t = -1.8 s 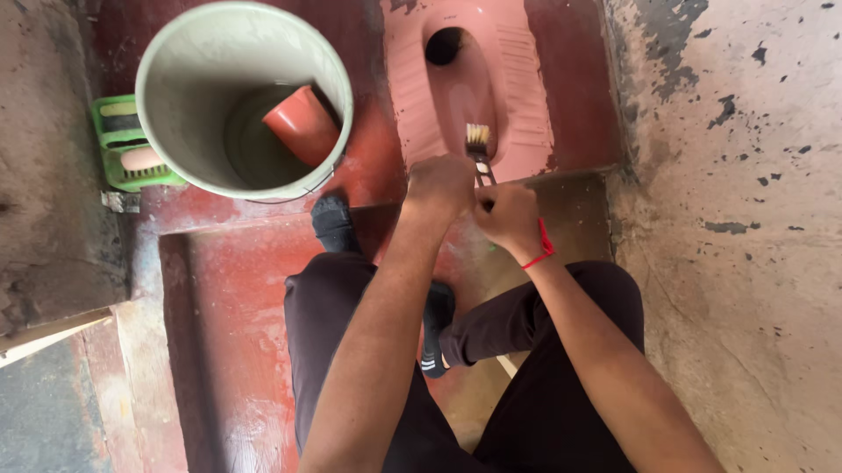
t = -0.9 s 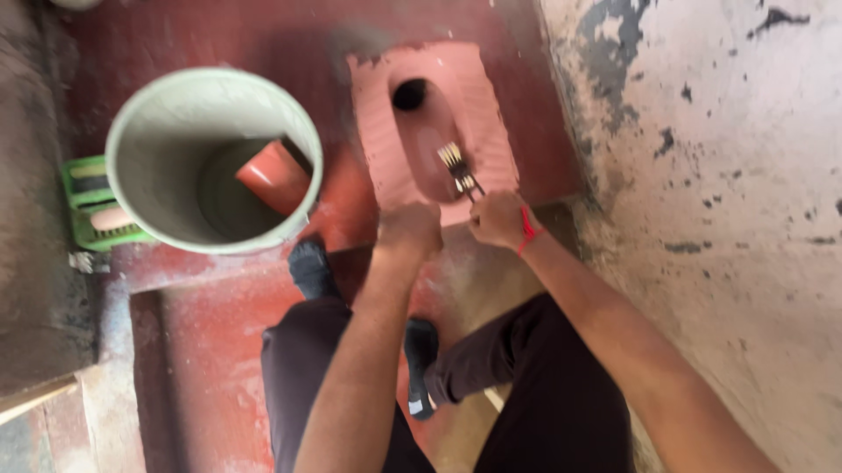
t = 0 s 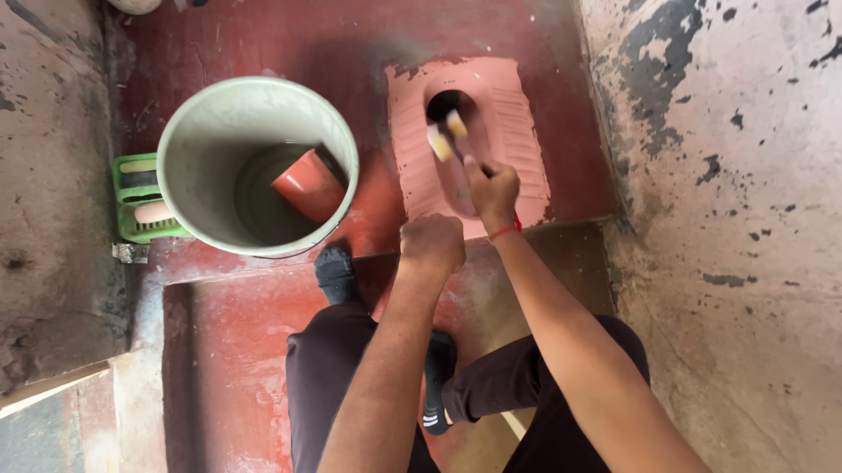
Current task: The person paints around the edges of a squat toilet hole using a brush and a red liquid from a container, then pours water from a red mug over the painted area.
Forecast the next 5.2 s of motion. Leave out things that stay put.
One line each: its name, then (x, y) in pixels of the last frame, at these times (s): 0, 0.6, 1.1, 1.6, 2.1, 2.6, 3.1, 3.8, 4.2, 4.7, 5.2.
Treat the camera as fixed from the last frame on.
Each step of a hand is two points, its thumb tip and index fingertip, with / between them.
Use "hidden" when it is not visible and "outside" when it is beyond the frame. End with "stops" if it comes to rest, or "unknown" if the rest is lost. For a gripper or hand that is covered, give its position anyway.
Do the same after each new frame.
dark toilet brush with yellow-white bristles: (463, 160) (465, 228) (448, 227) (461, 231) (465, 250) (468, 190) (476, 183) (501, 228) (516, 224) (510, 219) (494, 221)
left hand: (446, 246)/(447, 238) (468, 243)/(457, 232) (441, 234)/(446, 247) (485, 250)/(486, 257) (466, 260)/(454, 250) (459, 256)/(451, 246) (452, 247)/(445, 238) (466, 249)/(465, 242) stops
right hand: (469, 157)/(474, 180) (457, 255)/(454, 253) (456, 275)/(447, 265) (467, 233)/(455, 244) (483, 271)/(477, 274) (463, 228)/(485, 236) (482, 207)/(487, 207) (527, 265)/(518, 244) (533, 256)/(537, 242) (531, 239)/(530, 235) (513, 250)/(516, 248)

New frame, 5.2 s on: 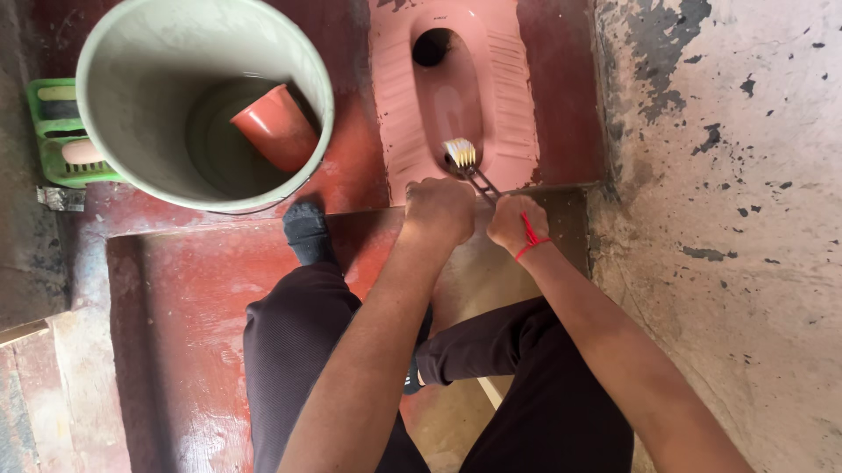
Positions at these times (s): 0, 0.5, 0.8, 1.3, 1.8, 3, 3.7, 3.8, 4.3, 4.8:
dark toilet brush with yellow-white bristles: (484, 188) (502, 185) (502, 188) (498, 174) (490, 184) (472, 179) (496, 164) (496, 184) (488, 169) (486, 207)
right hand: (501, 220)/(505, 218) (527, 209)/(529, 202) (528, 213)/(529, 206) (514, 211)/(514, 208) (509, 223)/(508, 218) (480, 208)/(485, 212) (500, 199)/(509, 187) (498, 217)/(507, 205) (491, 193)/(496, 191) (505, 244)/(500, 219)

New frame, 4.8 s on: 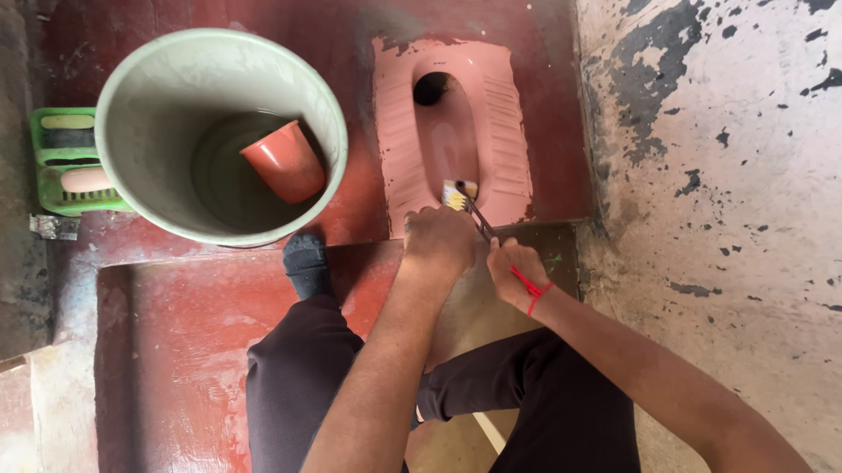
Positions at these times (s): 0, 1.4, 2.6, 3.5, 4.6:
dark toilet brush with yellow-white bristles: (483, 227) (454, 160) (470, 201) (479, 227) (519, 192)
right hand: (502, 263)/(496, 239) (461, 192)/(463, 203) (462, 242)/(465, 239) (467, 267)/(465, 245) (528, 241)/(530, 235)

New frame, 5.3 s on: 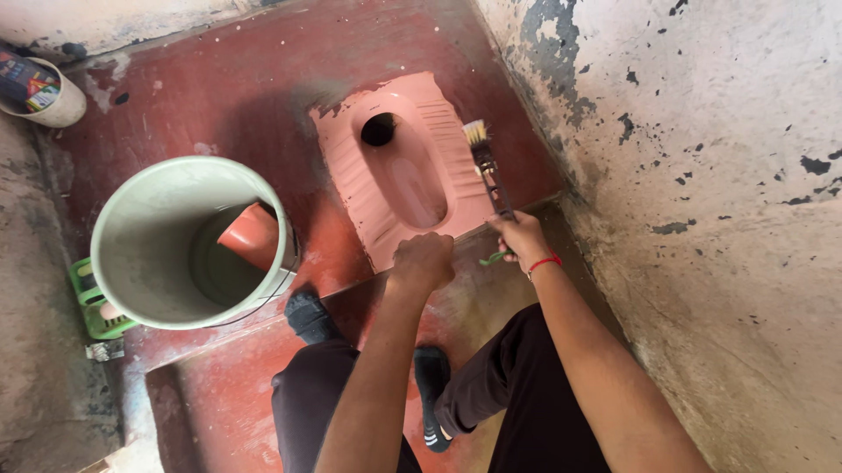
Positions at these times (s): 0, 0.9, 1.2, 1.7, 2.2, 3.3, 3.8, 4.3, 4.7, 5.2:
dark toilet brush with yellow-white bristles: (493, 188) (481, 182) (484, 184) (476, 168) (471, 158) (478, 190) (466, 155) (467, 152) (475, 191) (401, 229)
left hand: (437, 266)/(441, 256) (438, 263)/(442, 254) (439, 260)/(441, 249) (437, 256)/(439, 247) (436, 251)/(437, 244) (416, 263)/(415, 248) (423, 254)/(424, 245) (416, 250)/(419, 243) (412, 262)/(415, 243) (397, 270)/(388, 257)
right hand: (493, 222)/(493, 226) (492, 222)/(500, 214) (497, 226)/(508, 207) (493, 213)/(501, 192) (490, 204)/(491, 180) (495, 230)/(501, 213) (484, 191)/(487, 181) (483, 194)/(486, 176) (501, 229)/(504, 214) (422, 257)/(429, 263)

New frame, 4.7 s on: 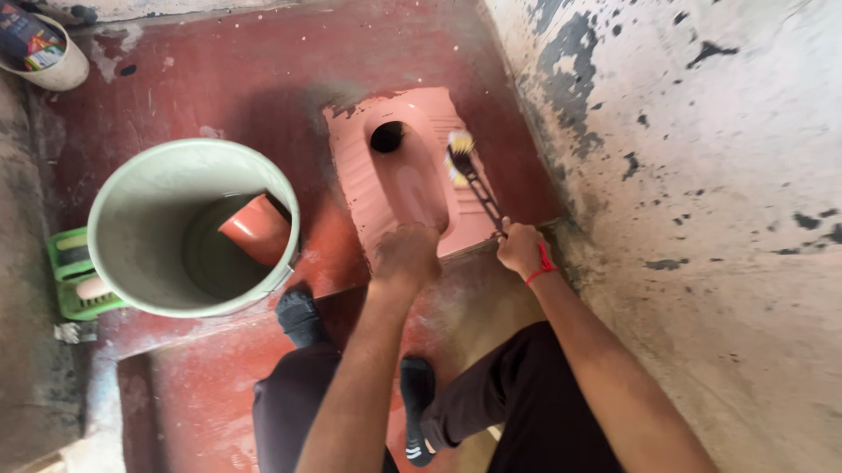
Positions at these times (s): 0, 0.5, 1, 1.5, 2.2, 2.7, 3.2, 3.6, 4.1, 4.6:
dark toilet brush with yellow-white bristles: (483, 200) (409, 227) (408, 181) (403, 265) (363, 228) (373, 224) (361, 255) (369, 244) (385, 246) (358, 258)
left hand: (423, 259)/(427, 241) (405, 265)/(398, 252) (395, 261)/(397, 243) (405, 272)/(406, 284) (361, 269)/(346, 252) (365, 249)/(355, 242) (349, 296)/(345, 289) (349, 282)/(343, 266) (370, 274)/(367, 260) (351, 293)/(341, 288)
right hand: (503, 239)/(507, 226) (427, 257)/(433, 264) (410, 197)/(418, 207) (399, 290)/(399, 298) (435, 230)/(428, 229) (488, 209)/(482, 204) (482, 208)/(477, 204) (468, 218)/(462, 215) (481, 227)/(474, 219) (462, 220)/(456, 216)

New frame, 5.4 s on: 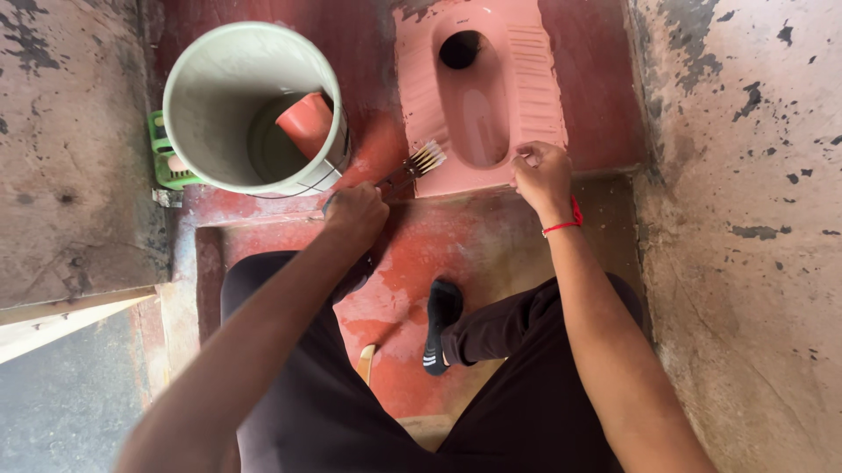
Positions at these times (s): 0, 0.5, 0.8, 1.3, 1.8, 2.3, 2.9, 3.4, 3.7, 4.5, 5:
dark toilet brush with yellow-white bristles: (392, 180) (388, 180) (390, 175) (393, 172) (443, 167) (461, 166) (464, 173) (465, 173) (488, 176) (481, 185) (480, 179)
left hand: (374, 217)/(371, 213) (365, 217)/(364, 212) (363, 211)/(358, 204) (373, 215)/(374, 212) (423, 212)/(425, 205) (465, 207)/(460, 198) (470, 215)/(467, 199) (463, 210)/(461, 196) (486, 217)/(488, 211) (476, 224)/(474, 204) (482, 220)/(479, 205)
right hand: (517, 157)/(513, 152) (517, 157)/(514, 150) (517, 157)/(515, 151) (524, 155)/(523, 151) (503, 166)/(504, 158) (498, 170)/(504, 164) (537, 150)/(537, 148) (543, 154)/(539, 147) (537, 156)/(537, 151) (552, 160)/(550, 152) (548, 158)/(547, 151)

